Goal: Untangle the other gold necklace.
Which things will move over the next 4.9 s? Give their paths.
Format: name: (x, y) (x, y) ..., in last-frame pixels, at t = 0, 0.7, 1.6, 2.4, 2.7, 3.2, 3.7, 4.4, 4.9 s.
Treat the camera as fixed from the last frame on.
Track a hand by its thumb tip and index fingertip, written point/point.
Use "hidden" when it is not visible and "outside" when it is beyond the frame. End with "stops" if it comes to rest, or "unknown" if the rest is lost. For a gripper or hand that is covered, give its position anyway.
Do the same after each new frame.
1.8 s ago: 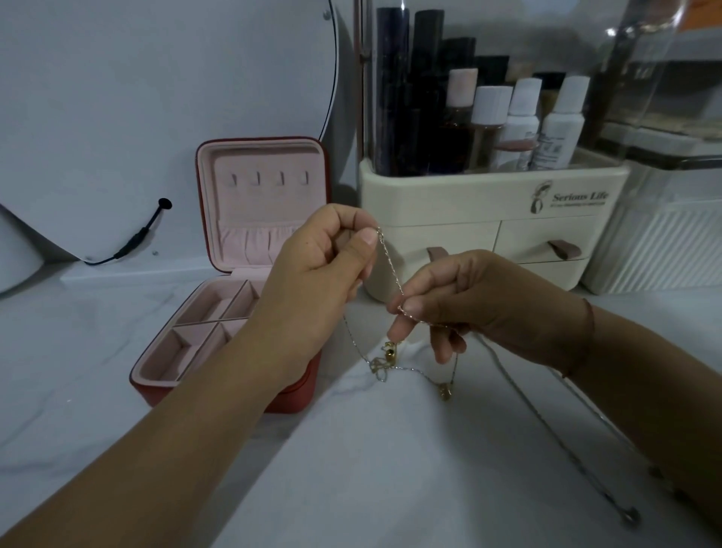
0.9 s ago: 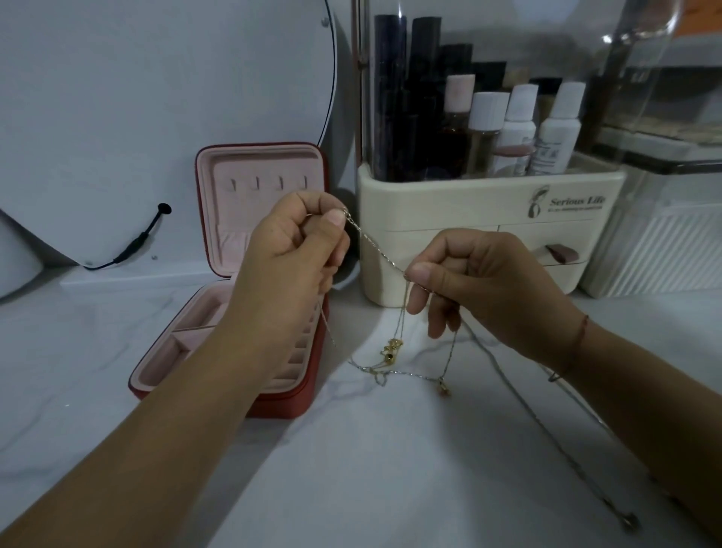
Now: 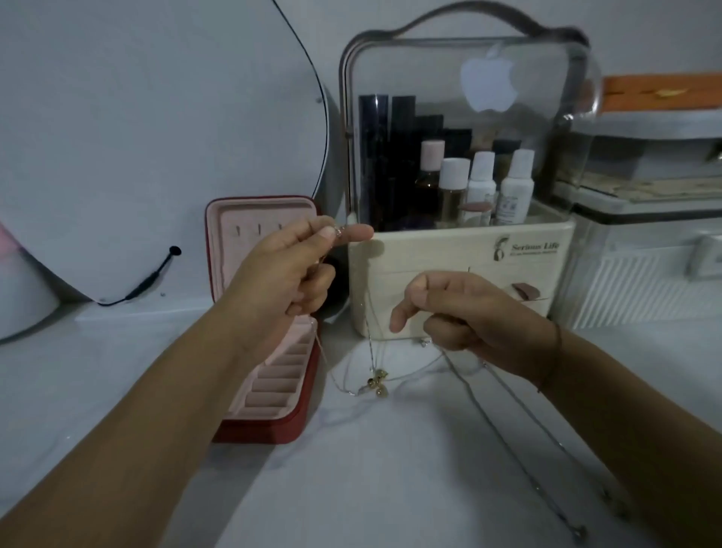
tangled gold necklaces with pendants: (373, 356) (364, 266) (388, 346) (394, 349) (404, 378) (380, 376) (351, 391) (379, 363) (360, 364)
left hand: (327, 235)/(348, 238) (285, 29)/(285, 31) (367, 348)/(376, 358) (379, 307)/(410, 330) (402, 346)/(428, 371) (362, 341)/(363, 368) (335, 284)/(338, 311) (393, 233)/(389, 279) (394, 253)/(379, 275)
right hand: (411, 296)/(408, 318) (416, 401)/(414, 407) (370, 207)/(347, 162) (347, 166)/(338, 121) (385, 192)/(367, 147) (432, 222)/(403, 184) (451, 370)/(434, 381) (396, 281)/(369, 283) (373, 298)/(362, 289)

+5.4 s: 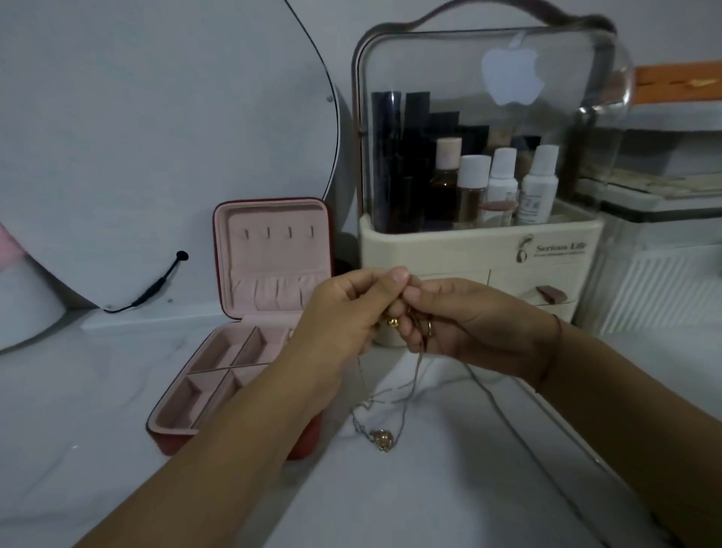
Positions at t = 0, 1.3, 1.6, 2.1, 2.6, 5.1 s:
tangled gold necklaces with pendants: (400, 388) (409, 337) (411, 343) (424, 341) (403, 359) (385, 376)
left hand: (407, 270)/(419, 285) (347, 274)/(364, 293) (337, 279)/(322, 296) (377, 379)/(375, 378) (367, 481)/(437, 385) (370, 294)/(384, 305)
right hand: (401, 289)/(387, 311) (471, 230)/(435, 210) (505, 210)/(466, 192) (548, 184)/(509, 169) (489, 232)/(477, 252) (468, 406)/(463, 407)

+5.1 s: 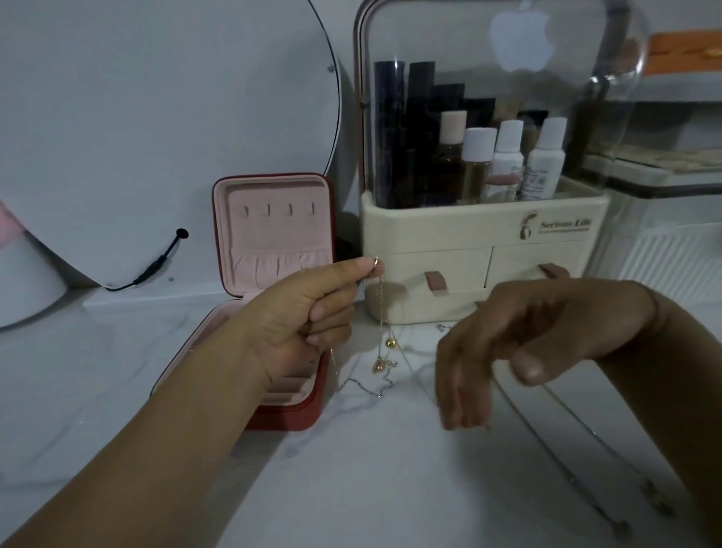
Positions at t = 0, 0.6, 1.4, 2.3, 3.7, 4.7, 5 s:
tangled gold necklaces with pendants: (386, 348) (388, 381) (385, 375) (388, 369) (389, 371) (390, 364) (389, 365)
left hand: (371, 267)/(385, 279) (395, 278)/(377, 303) (389, 279)/(382, 305) (383, 265)/(388, 273) (395, 285)/(394, 291) (390, 291)/(387, 296) (393, 294)/(393, 297)
right hand: (469, 378)/(464, 378) (413, 306)/(390, 294) (423, 281)/(415, 284) (412, 285)/(406, 290) (405, 277)/(396, 276) (404, 273)/(399, 289) (408, 270)/(409, 270)

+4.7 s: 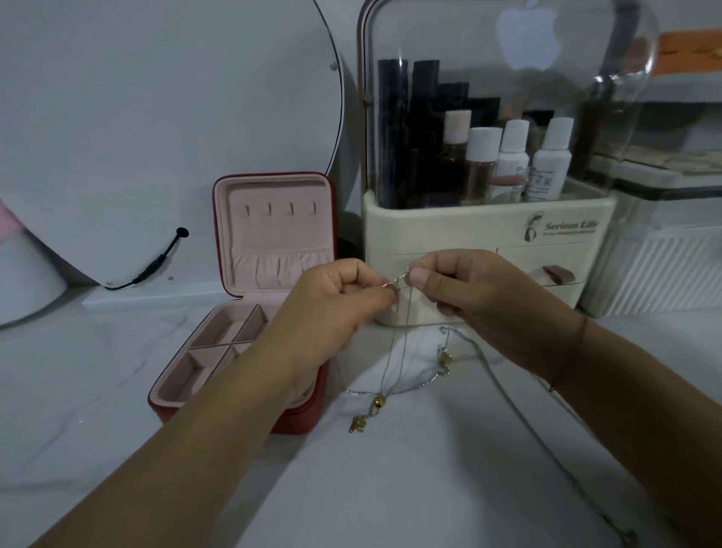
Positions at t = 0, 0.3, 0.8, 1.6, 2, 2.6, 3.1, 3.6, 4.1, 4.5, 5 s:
tangled gold necklaces with pendants: (393, 367) (391, 367) (406, 355) (392, 371) (377, 368) (389, 370) (399, 331) (391, 263) (368, 261) (367, 263) (359, 259)
left hand: (393, 292)/(390, 298) (395, 295)/(395, 299) (401, 296)/(404, 300) (399, 280)/(403, 281) (371, 261)/(416, 261) (409, 262)/(453, 248) (366, 248)/(380, 262) (309, 228)/(315, 238) (294, 186)/(338, 174) (279, 180)/(340, 168) (278, 176)/(336, 160)
right hand: (407, 275)/(402, 290) (411, 271)/(412, 272) (426, 254)/(421, 268) (405, 277)/(406, 279) (399, 284)/(382, 269) (412, 280)/(414, 292) (445, 265)/(448, 266) (480, 235)/(476, 237) (416, 281)/(430, 282) (408, 304)/(429, 283) (406, 298)/(400, 293)

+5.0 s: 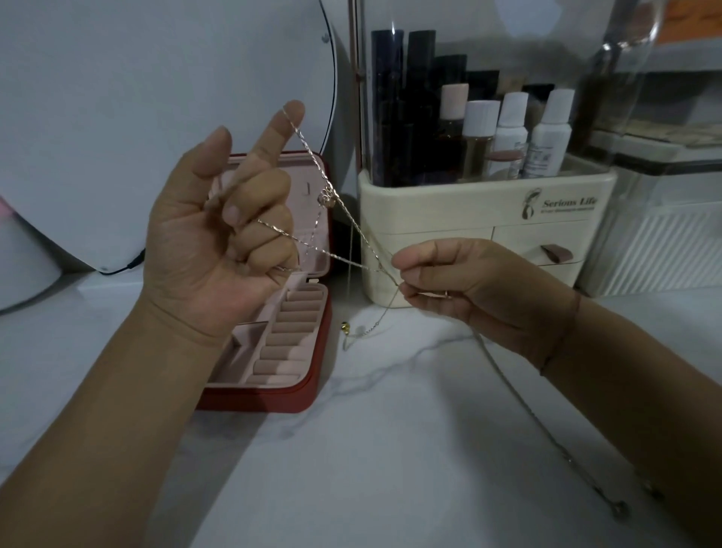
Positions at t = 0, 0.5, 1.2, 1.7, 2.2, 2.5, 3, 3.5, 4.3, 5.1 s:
tangled gold necklaces with pendants: (352, 237) (334, 276) (326, 311) (380, 295) (408, 349) (397, 360) (409, 337) (375, 305) (369, 332) (379, 355)
left hand: (264, 149)/(327, 135) (278, 145)/(345, 132) (318, 172)/(394, 157) (351, 251)/(369, 268) (401, 288)/(412, 296) (389, 267)/(384, 278) (354, 225)/(367, 240) (301, 170)/(318, 185) (316, 177)/(325, 203) (407, 306)/(408, 299)
right hand: (401, 277)/(394, 271) (385, 293)/(378, 285) (345, 356)/(321, 348) (442, 209)/(442, 237) (411, 229)/(374, 250) (412, 254)/(403, 278) (418, 263)/(410, 263) (417, 262)/(417, 279) (410, 302)/(425, 291) (412, 259)/(402, 250)

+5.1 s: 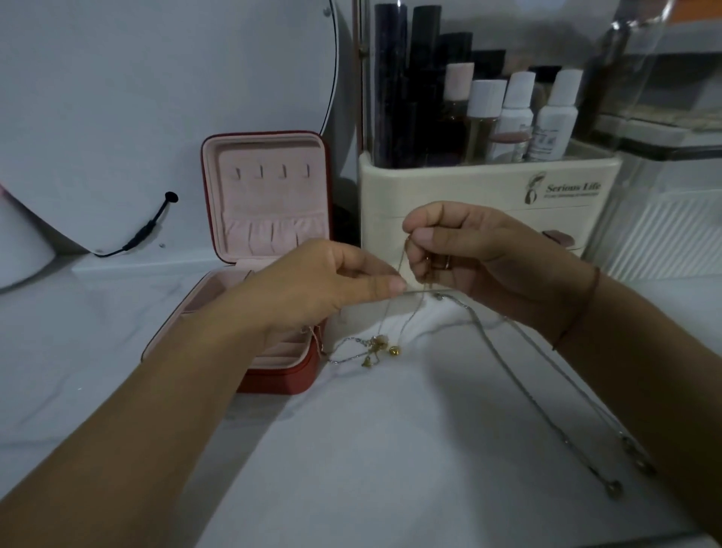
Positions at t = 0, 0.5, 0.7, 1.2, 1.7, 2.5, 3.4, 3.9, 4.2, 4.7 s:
tangled gold necklaces with pendants: (379, 337) (370, 340) (366, 342) (358, 347) (356, 337) (394, 279) (379, 250) (373, 287) (369, 290) (365, 302)
left hand: (408, 288)/(408, 282) (384, 290)/(375, 302) (390, 290)/(378, 308) (370, 257)/(370, 277) (348, 225)/(345, 242) (348, 229)/(329, 263) (359, 218)/(379, 237) (372, 222)/(365, 254) (373, 212)/(380, 233) (391, 229)/(400, 241)
right hand: (414, 241)/(404, 231) (411, 294)/(392, 311) (392, 320)/(380, 321) (390, 359)/(372, 323) (405, 377)/(385, 371) (436, 211)/(466, 244) (431, 226)/(450, 253) (399, 248)/(399, 274) (377, 271)/(376, 253) (378, 260)/(375, 248)

